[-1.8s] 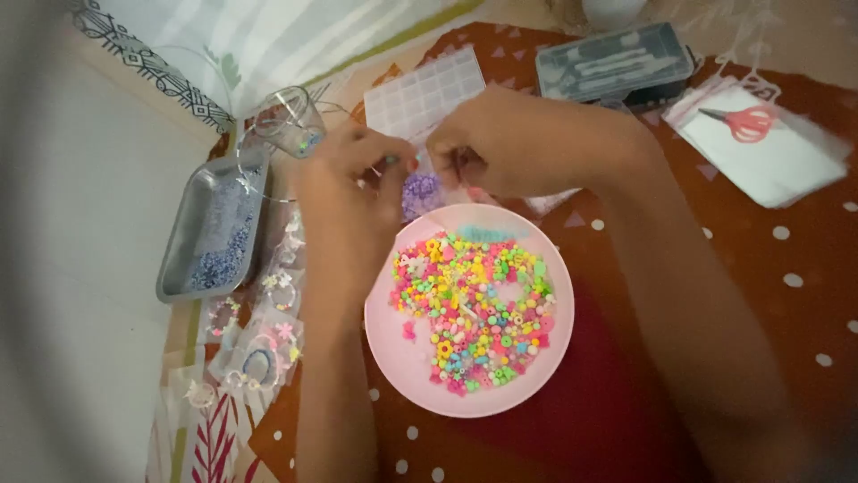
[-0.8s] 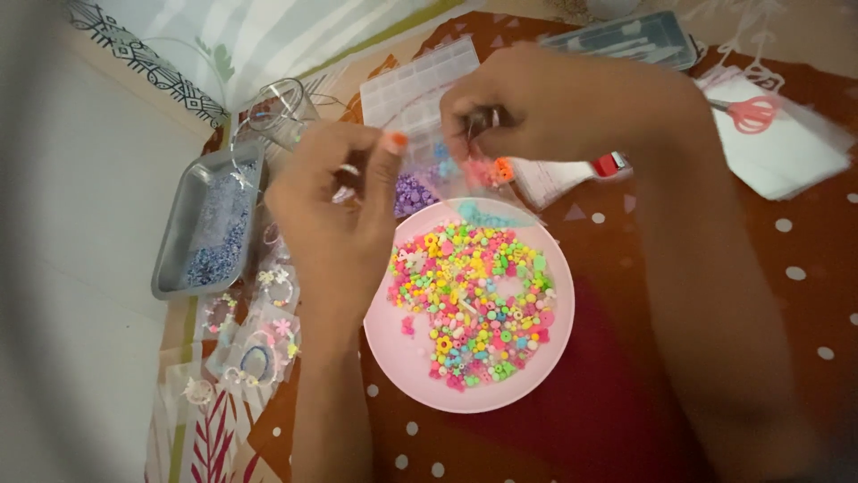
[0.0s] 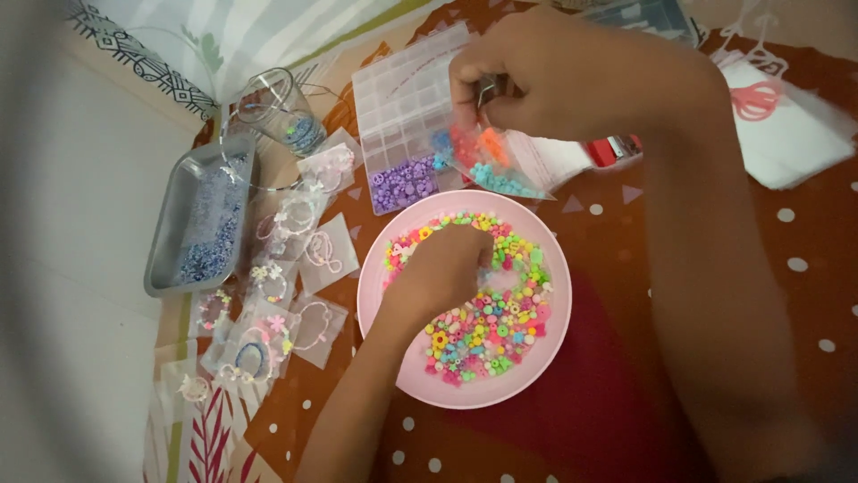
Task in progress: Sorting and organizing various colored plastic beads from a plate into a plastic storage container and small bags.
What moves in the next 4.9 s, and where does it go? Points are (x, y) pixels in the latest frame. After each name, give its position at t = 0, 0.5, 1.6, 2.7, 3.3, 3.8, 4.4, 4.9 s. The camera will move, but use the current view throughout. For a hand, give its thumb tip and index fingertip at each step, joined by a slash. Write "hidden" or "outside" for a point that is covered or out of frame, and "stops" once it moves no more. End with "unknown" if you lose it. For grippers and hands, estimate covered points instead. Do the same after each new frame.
clear zip bag of light blue beads: (485, 142) (483, 147) (464, 192) (482, 140) (471, 178) (472, 161) (481, 145) (477, 146)
left hand: (458, 285)/(478, 277) (469, 276)/(484, 286) (390, 139)/(409, 128) (460, 269)/(473, 268) (376, 158)/(381, 164) (380, 188)/(401, 192) (448, 254)/(466, 257) (471, 264)/(486, 275)
right hand: (495, 108)/(482, 139) (497, 118)/(478, 150) (471, 152)/(462, 183) (497, 112)/(482, 151) (476, 140)/(463, 180) (498, 120)/(478, 154) (491, 107)/(477, 131) (493, 113)/(485, 139)

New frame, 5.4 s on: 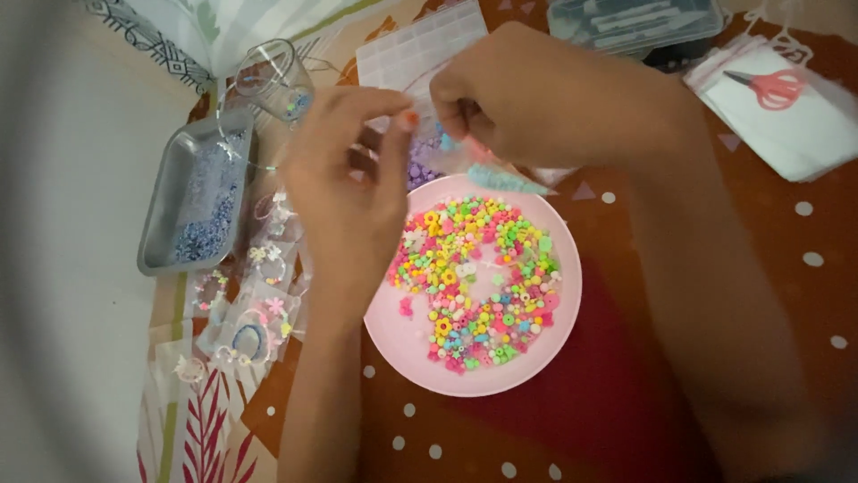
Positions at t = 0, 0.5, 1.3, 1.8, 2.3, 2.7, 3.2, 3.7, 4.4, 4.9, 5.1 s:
clear zip bag of light blue beads: (480, 150) (478, 151) (490, 127) (493, 125) (510, 105) (522, 81) (516, 71) (501, 85) (478, 113) (486, 128) (487, 127)
left hand: (404, 112)/(413, 109) (398, 125)/(409, 121) (471, 298)/(484, 300) (484, 308)/(488, 309) (413, 176)/(444, 174) (425, 120)/(435, 115) (428, 133)/(444, 133) (447, 219)/(459, 217) (463, 286)/(474, 297) (445, 277)/(467, 285) (454, 286)/(475, 292)
right hand: (512, 119)/(478, 152) (499, 103)/(488, 140) (524, 85)/(509, 118) (531, 83)/(509, 119) (538, 67)/(522, 90) (557, 53)/(541, 71) (550, 38)/(527, 67) (524, 80)/(503, 90) (522, 83)/(493, 97) (519, 89)/(500, 112) (524, 88)/(501, 114)

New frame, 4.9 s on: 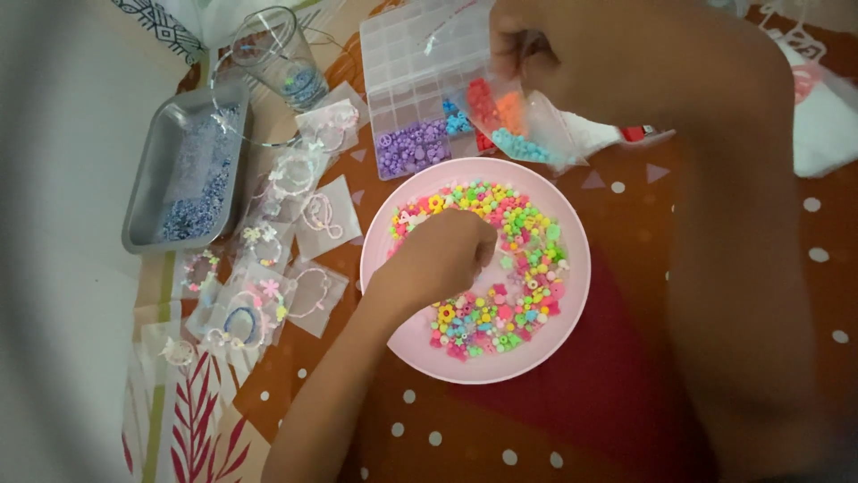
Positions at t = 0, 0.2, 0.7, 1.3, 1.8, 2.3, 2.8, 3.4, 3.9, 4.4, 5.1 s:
clear zip bag of light blue beads: (509, 110) (511, 109) (507, 114) (511, 113) (508, 115) (510, 118) (509, 116) (510, 116) (499, 121) (500, 121) (480, 147)
left hand: (450, 266)/(473, 274) (458, 274)/(480, 282) (460, 275)/(466, 280) (447, 278)/(478, 277) (458, 294)/(471, 298) (470, 284)/(492, 288) (500, 310)/(508, 323) (498, 317)/(504, 327) (507, 317)/(524, 321) (498, 315)/(523, 324) (398, 102)/(412, 99)
right hand: (549, 70)/(525, 93) (555, 69)/(527, 96) (556, 72)/(529, 104) (554, 69)/(533, 102) (546, 71)/(531, 103) (546, 75)/(526, 106) (548, 69)/(523, 103) (546, 68)/(523, 105) (526, 78)/(504, 117) (524, 75)/(509, 110) (496, 124)/(497, 163)

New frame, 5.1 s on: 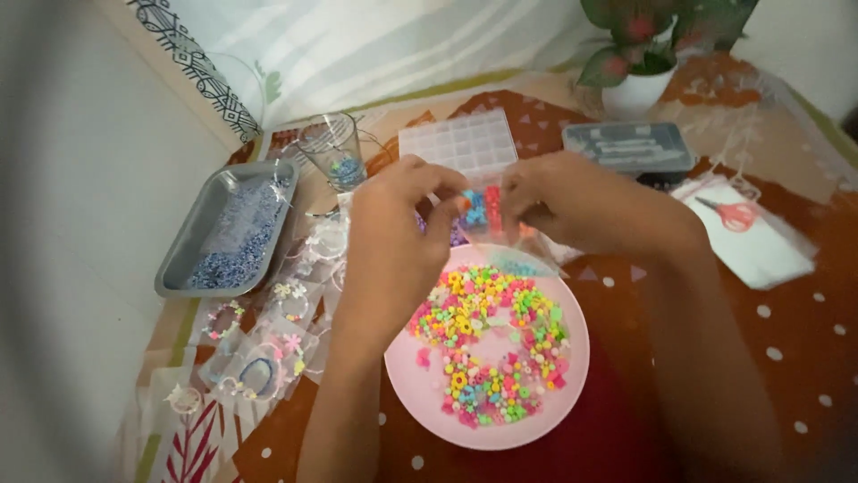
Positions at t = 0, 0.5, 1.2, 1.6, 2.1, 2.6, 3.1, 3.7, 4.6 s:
clear zip bag of light blue beads: (507, 235) (491, 249) (499, 236) (520, 214) (519, 217) (520, 217) (518, 219) (516, 224) (496, 261)
left hand: (459, 198)/(470, 197) (467, 216)/(486, 218) (471, 228)/(483, 226) (475, 373)/(482, 366) (496, 391)/(485, 368) (486, 359)/(495, 365) (489, 351)/(496, 358) (469, 379)/(482, 380) (438, 243)/(443, 242)
right hand: (520, 220)/(520, 248) (510, 223)/(500, 254) (531, 202)/(523, 216) (549, 189)/(544, 211) (551, 183)/(548, 211) (557, 187)/(537, 212) (542, 192)/(538, 210) (544, 194)/(528, 211) (502, 240)/(496, 258)

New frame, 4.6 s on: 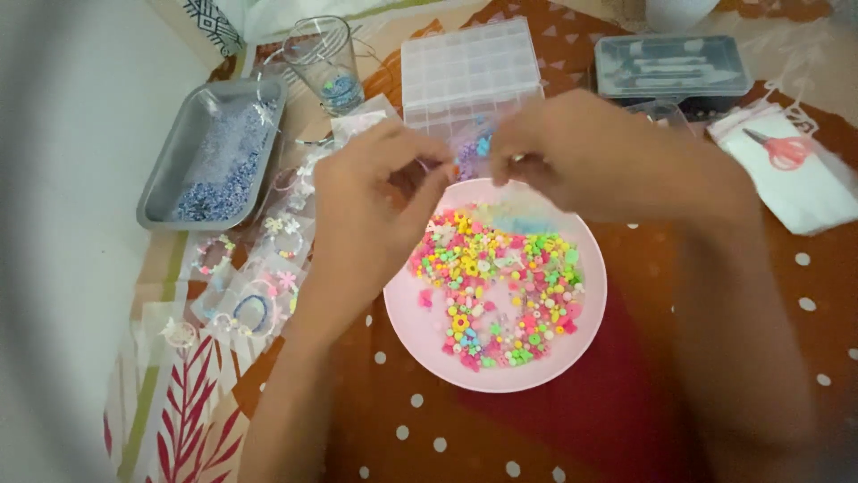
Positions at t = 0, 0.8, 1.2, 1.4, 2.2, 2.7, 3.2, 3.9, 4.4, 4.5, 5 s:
clear zip bag of light blue beads: (516, 192) (563, 141) (557, 148) (555, 152) (543, 154) (544, 153) (541, 158) (543, 157) (527, 190) (521, 203) (516, 216)
left hand: (450, 167)/(456, 165) (460, 306)/(453, 293) (466, 292)/(478, 302) (465, 286)/(472, 288) (481, 311)/(499, 304) (477, 295)/(506, 300) (490, 311)/(502, 318) (509, 286)/(511, 290) (471, 197)/(468, 192) (461, 184)/(463, 181) (467, 180)/(462, 183)
right hand: (525, 167)/(516, 188) (594, 103)/(590, 131) (592, 113)/(584, 137) (595, 114)/(573, 132) (586, 117)/(556, 138) (584, 118)/(562, 143) (577, 125)/(561, 150) (581, 123)/(559, 148) (540, 156)/(530, 180) (537, 168)/(521, 190) (530, 185)/(514, 209)

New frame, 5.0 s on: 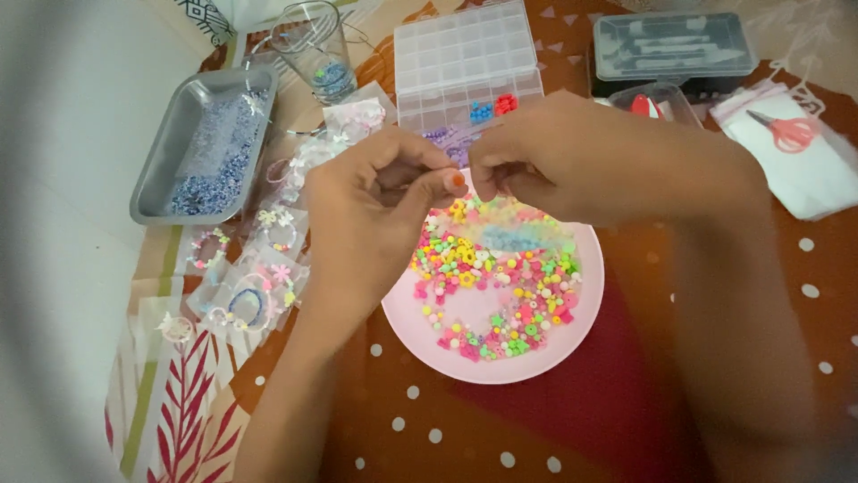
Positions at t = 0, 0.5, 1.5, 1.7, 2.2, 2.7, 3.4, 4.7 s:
clear zip bag of light blue beads: (507, 208) (507, 213) (506, 157) (464, 127) (451, 91) stops
left hand: (453, 172)/(448, 175) (452, 168)/(451, 177) (490, 187)/(499, 165) (445, 146)/(444, 140) (435, 81)/(430, 64) (436, 81)/(424, 51) (440, 86)/(422, 50) (430, 83)/(409, 49)
right hand: (519, 176)/(504, 201) (515, 184)/(505, 211) (528, 102)/(502, 105) (557, 50)/(574, 80) (473, 316)/(468, 323) (504, 298)/(489, 314) (510, 315)/(490, 324) (472, 274)/(461, 278)

